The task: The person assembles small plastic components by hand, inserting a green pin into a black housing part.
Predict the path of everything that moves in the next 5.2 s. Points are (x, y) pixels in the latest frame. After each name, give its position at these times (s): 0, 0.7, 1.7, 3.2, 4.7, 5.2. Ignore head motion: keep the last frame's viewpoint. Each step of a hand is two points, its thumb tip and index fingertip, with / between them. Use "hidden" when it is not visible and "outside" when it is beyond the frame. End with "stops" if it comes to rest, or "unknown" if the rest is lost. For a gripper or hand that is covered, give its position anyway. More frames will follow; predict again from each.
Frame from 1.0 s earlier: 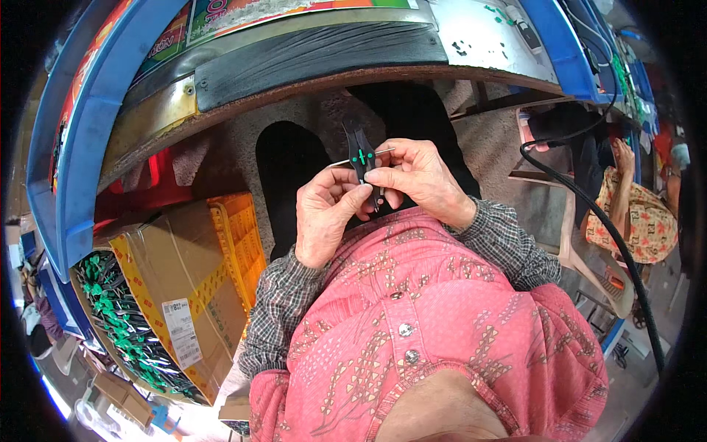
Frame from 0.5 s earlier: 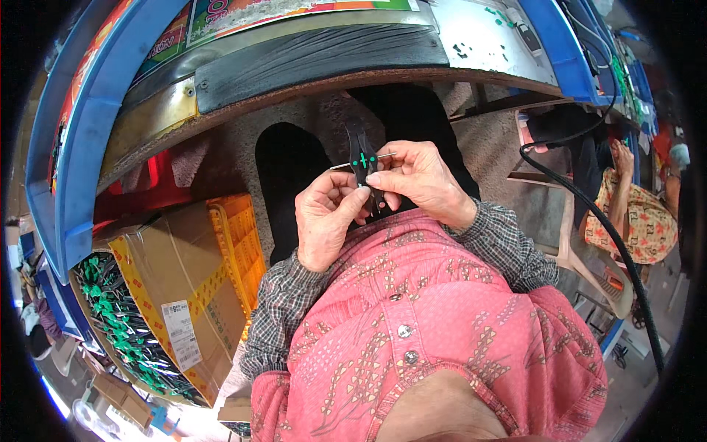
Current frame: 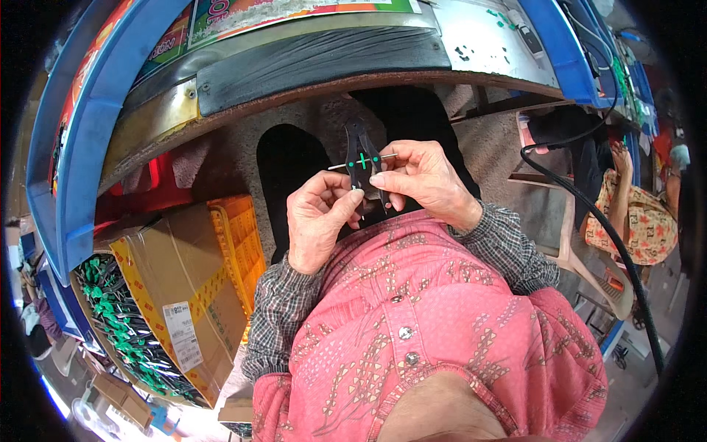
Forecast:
black drawing compass with green adjustment wheel: (363, 162) (360, 175) (354, 164) (350, 162) (358, 180) (357, 184)
left hand: (356, 195)/(354, 186) (347, 149)/(347, 142) (330, 138)/(333, 144) (326, 138)/(328, 136) (338, 146)/(348, 144) unknown

